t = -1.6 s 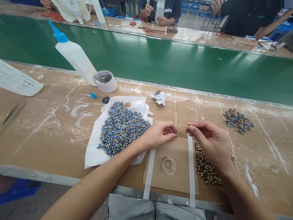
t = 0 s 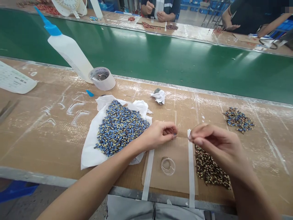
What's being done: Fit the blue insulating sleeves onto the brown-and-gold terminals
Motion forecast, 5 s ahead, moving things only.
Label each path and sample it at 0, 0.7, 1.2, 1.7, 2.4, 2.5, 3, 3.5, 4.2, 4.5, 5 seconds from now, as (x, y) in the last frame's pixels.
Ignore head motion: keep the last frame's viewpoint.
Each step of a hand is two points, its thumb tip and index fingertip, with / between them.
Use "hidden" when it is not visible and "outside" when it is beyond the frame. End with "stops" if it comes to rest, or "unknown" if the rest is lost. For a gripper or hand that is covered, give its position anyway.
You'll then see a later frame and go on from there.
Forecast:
thin wooden toothpick: (186, 138) (165, 165) stops
brown-and-gold terminal: hidden hidden hidden (192, 129) (184, 128) (181, 129) (179, 128) (179, 128) (177, 133) (178, 132) (179, 129)
left hand: (175, 137)/(178, 137) (177, 134)/(178, 134) (176, 134)/(177, 133) (176, 135)/(172, 135) (177, 135)/(178, 136) (177, 134)/(178, 139) (175, 133)/(175, 139) (177, 132)/(174, 133) (172, 135)/(171, 139) (174, 134)/(173, 136) (175, 133)/(171, 139)
right hand: (192, 141)/(192, 143) (201, 134)/(199, 135) (192, 132)/(191, 134) (195, 130)/(193, 132) (186, 129)/(182, 128) (183, 130)/(180, 128) (180, 131)/(178, 130) (181, 132)/(180, 132) (178, 136)/(180, 140) (178, 134)/(179, 138) (180, 132)/(180, 131)

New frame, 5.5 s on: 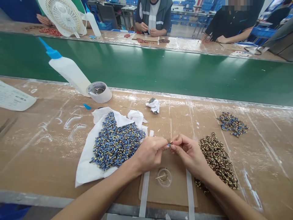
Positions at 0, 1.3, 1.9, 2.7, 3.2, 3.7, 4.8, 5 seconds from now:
thin wooden toothpick: (161, 177) (161, 177) (161, 177) (161, 177) (162, 178) (163, 179) (179, 142) (176, 140)
small blue sleeve: hidden hidden (127, 123) (161, 138) (164, 144) (165, 143) (169, 145) (168, 145)
left hand: (166, 147)/(163, 155) (129, 134)/(128, 135) (129, 124)/(122, 129) (163, 140)/(164, 137) (165, 147)/(167, 147) (166, 145)/(167, 145) (170, 147)/(171, 147) (170, 148)/(171, 147)
right hand: (171, 146)/(174, 150) (236, 119)/(236, 117) (228, 118)/(225, 116) (178, 148)/(174, 148) (160, 193)/(155, 183) (158, 187)/(155, 181) (185, 142)/(184, 143) (183, 141)/(182, 140)

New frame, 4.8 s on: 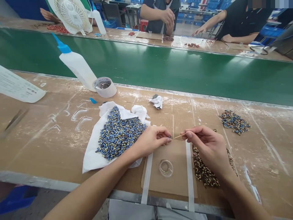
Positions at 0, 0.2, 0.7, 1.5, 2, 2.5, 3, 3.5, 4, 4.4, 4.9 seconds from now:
thin wooden toothpick: (180, 136) (178, 134) (175, 136) (174, 138) (164, 166) stops
brown-and-gold terminal: hidden hidden hidden hidden hidden hidden hidden (191, 132) (178, 133) (176, 132) (175, 136)
right hand: (187, 135)/(185, 136) (184, 134)/(183, 133) (181, 136)/(179, 136) (179, 139)/(178, 139) (176, 169)/(170, 165) (201, 136)/(198, 138) (195, 135)/(191, 136) (192, 134)/(192, 136) (180, 134)/(179, 133) (178, 135)/(177, 135) (176, 141)/(178, 144)

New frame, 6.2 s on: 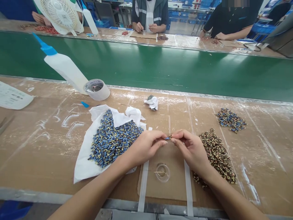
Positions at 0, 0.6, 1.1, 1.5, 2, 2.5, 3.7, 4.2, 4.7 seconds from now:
small blue sleeve: (167, 138) (166, 140) (166, 143) (163, 144) (161, 139) (160, 141) hidden hidden hidden
brown-and-gold terminal: (170, 137) (169, 138) (168, 141) (165, 143) (164, 137) (164, 139) hidden hidden hidden
small blue sleeve: hidden hidden hidden hidden hidden hidden (116, 116) (154, 134) (162, 143)
left hand: (165, 142)/(167, 143) (164, 142)/(162, 151) (159, 147)/(160, 151) (158, 150)/(158, 153) (160, 141)/(157, 151) (156, 145)/(157, 149) (119, 117)/(117, 120) (156, 133)/(158, 128) (164, 141)/(165, 137)
right hand: (172, 140)/(172, 141) (170, 141)/(170, 143) (169, 143)/(170, 148) (166, 144)/(167, 151) (165, 139)/(164, 143) (163, 140)/(165, 146) (224, 112)/(219, 112) (165, 157)/(164, 160) (163, 147)/(162, 146)

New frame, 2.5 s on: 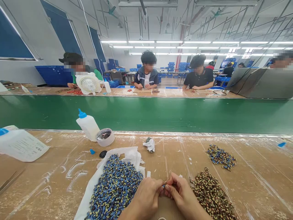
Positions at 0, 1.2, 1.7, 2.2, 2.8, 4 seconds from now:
small blue sleeve: hidden (125, 161) (156, 177) (163, 187) (166, 187) hidden
left hand: (160, 192)/(161, 198) (127, 161)/(125, 164) (157, 176)/(159, 171) (165, 184)/(166, 180) (165, 185)/(169, 188) (167, 183)/(169, 184)
right hand: (165, 184)/(167, 192) (210, 151)/(208, 151) (167, 202)/(167, 209) (165, 191)/(164, 191) (167, 186)/(166, 189) (172, 175)/(171, 176)

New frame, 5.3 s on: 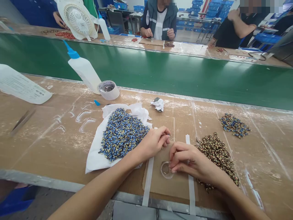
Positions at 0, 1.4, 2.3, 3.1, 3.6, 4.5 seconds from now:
thin wooden toothpick: (170, 165) (179, 140) (171, 168) (167, 166) stops
small blue sleeve: (169, 140) (174, 146) (174, 143) (170, 138) (170, 136) (173, 138)
brown-and-gold terminal: hidden hidden hidden hidden (186, 131) (176, 137)
left hand: (169, 136)/(171, 138) (172, 145)/(175, 145) (172, 145)/(176, 145) (170, 136)/(171, 138) (171, 135)/(171, 137) (173, 139)/(173, 141)
right hand: (172, 169)/(172, 172) (184, 139)/(184, 139) (175, 165)/(174, 167) (197, 138)/(196, 141) (188, 133)/(185, 134) (178, 140)/(178, 139)

